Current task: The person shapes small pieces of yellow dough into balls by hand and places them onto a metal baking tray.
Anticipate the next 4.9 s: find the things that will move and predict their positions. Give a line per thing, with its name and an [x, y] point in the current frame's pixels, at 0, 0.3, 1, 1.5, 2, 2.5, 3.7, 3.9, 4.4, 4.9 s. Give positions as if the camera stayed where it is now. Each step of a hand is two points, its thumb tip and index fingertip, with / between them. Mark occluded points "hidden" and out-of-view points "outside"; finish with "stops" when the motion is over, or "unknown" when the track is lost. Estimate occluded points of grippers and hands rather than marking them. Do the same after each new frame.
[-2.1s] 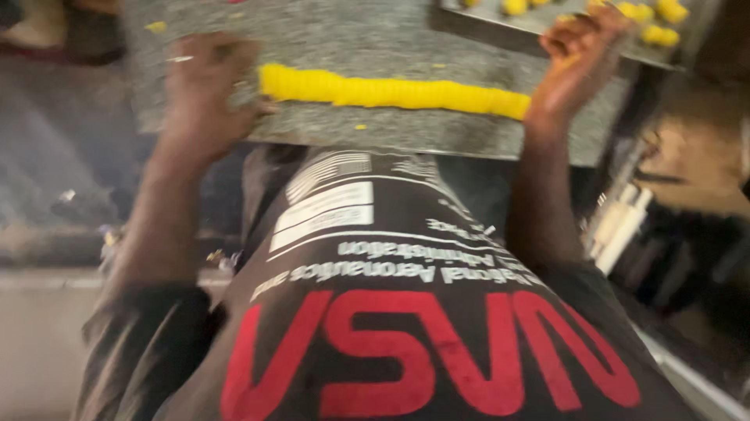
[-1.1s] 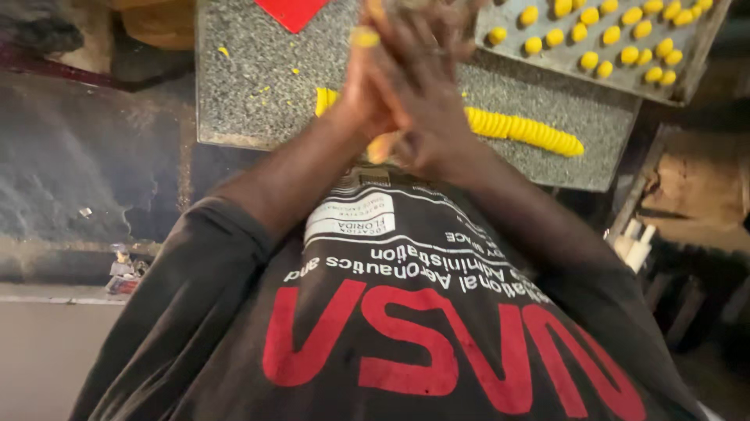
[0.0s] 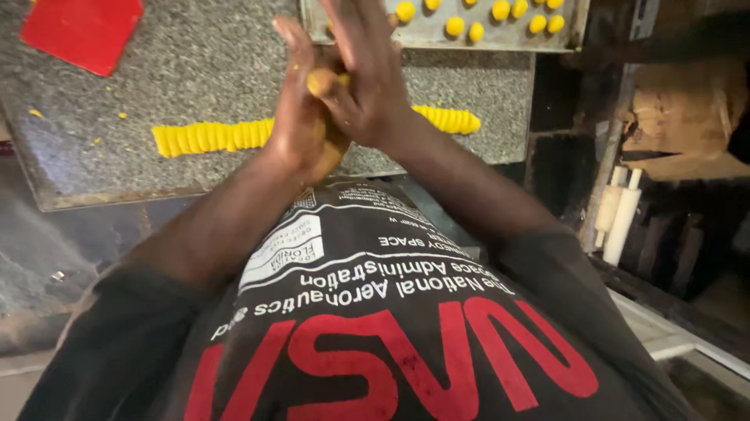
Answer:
small yellow dough piece: [159, 140] [159, 140] [159, 140] [207, 113] hidden hidden [301, 101] [338, 59] hidden hidden
left hand: [273, 35]/[358, 26] outside [148, 139]/[127, 117] [225, 126]/[217, 101] [215, 72]/[291, 4] [186, 34]/[308, 7] [257, 20]/outside outside/[327, 0] [147, 15]/[174, 25] [241, 153]/[228, 110]
right hand: [308, 105]/[305, 11] [355, 40]/[314, 24] unknown

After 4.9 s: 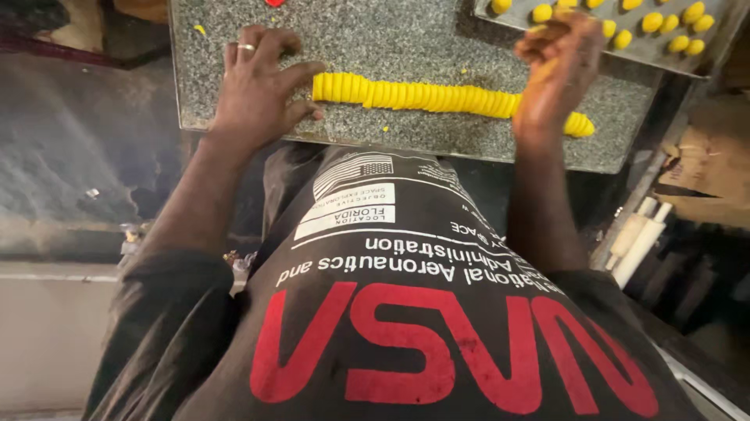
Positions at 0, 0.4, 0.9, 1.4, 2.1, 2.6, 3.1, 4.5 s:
small yellow dough piece: [318, 87] [322, 60] hidden hidden [603, 77] [564, 39] hidden hidden
left hand: [315, 114]/[316, 68] [311, 49]/[348, 30] [359, 10]/outside outside outside outside [201, 42]/[197, 26] outside
right hand: [598, 32]/[569, 20] [530, 31]/[513, 6] [392, 16]/outside [384, 131]/[382, 16] [443, 104]/outside [582, 15]/[540, 6] outside/[706, 24] [385, 113]/[393, 4]

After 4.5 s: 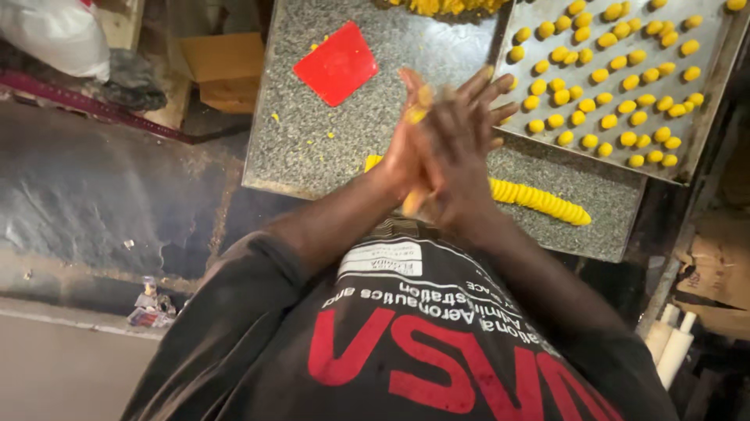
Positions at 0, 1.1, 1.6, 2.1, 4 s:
small yellow dough piece: hidden [489, 149] [529, 117] hidden hidden
left hand: [414, 94]/[491, 83] [476, 97]/[507, 93] [424, 60]/[440, 80] [325, 135]/[323, 112] [402, 122]/[473, 77]
right hand: [418, 174]/[430, 103] [486, 156]/[499, 87] [576, 108]/[535, 101] unknown

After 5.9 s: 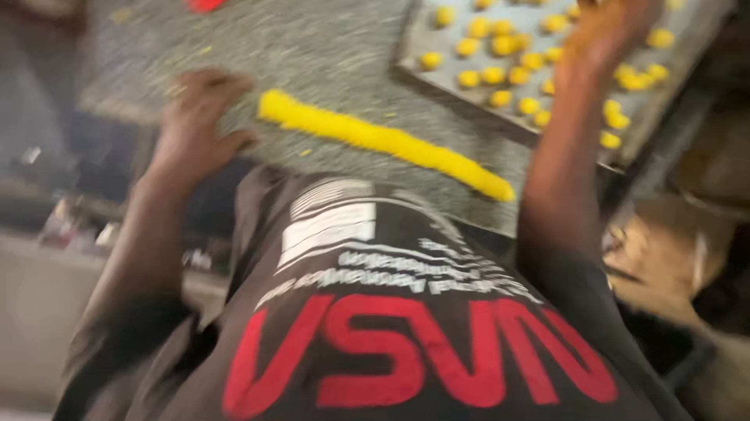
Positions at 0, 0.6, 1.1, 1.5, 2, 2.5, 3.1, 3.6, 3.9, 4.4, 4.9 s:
small yellow dough piece: [267, 105] [261, 59] [295, 75] [323, 88] [364, 108] hidden hidden hidden hidden hidden hidden
left hand: [254, 138]/[245, 88] [252, 72]/[270, 46] [352, 44]/[431, 26] [351, 38]/[441, 4] [339, 9]/[452, 5] [383, 53]/[440, 19] [220, 16]/[248, 34] [273, 136]/[270, 87] [298, 136]/[301, 104] [315, 43]/[384, 78] outside
right hand: outside [507, 68]/[492, 56] [349, 100]/outside [365, 103]/outside [354, 151]/[356, 36] [386, 100]/[406, 7] unknown

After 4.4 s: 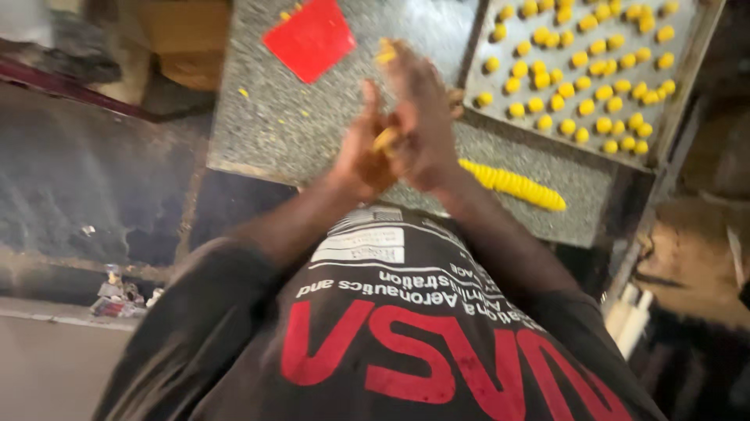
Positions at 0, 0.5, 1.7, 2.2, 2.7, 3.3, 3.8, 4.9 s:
small yellow dough piece: [354, 150] [354, 150] [354, 150] [354, 150] [354, 150] [379, 131] hidden [404, 131]
left hand: [362, 88]/[415, 114] [365, 53]/[460, 37] [431, 61]/[477, 66] [381, 52]/[393, 70] [318, 178]/[321, 135] [385, 134]/[407, 107] [415, 100]/[479, 63] [379, 63]/[457, 64]
right hand: [400, 140]/[395, 74] [375, 189]/[372, 98] [450, 137]/[450, 61] unknown

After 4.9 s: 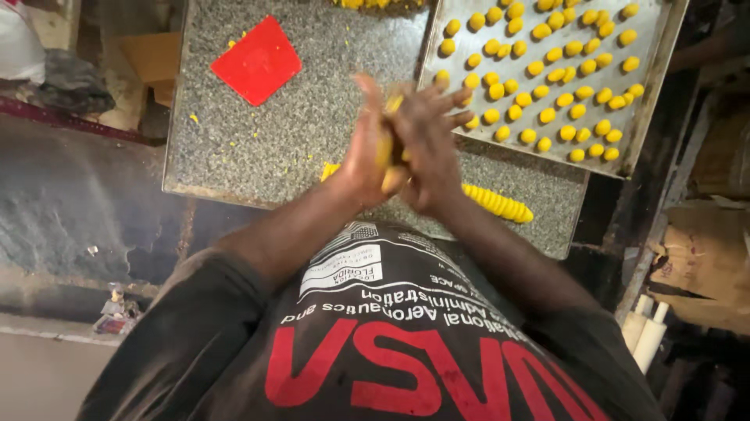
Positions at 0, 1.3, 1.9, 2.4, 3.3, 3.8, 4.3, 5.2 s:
small yellow dough piece: [386, 146] [314, 134] [345, 137] hidden hidden [542, 114] hidden hidden
small yellow dough piece: [327, 172] [327, 172] [327, 172] [327, 172] [327, 172] [327, 172] [327, 172] [340, 137]
left hand: [360, 83]/[437, 76] [289, 90]/[335, 97] [341, 95]/[376, 89] [364, 106]/[415, 76] [374, 60]/[457, 72] [394, 62]/[413, 88] [283, 164]/[282, 122] [334, 113]/[353, 119]
right hand: [383, 175]/[385, 95] [478, 18]/[478, 34] [380, 127]/[376, 114] [323, 143]/[333, 70] [401, 154]/[416, 86] [554, 93]/[529, 79] unknown

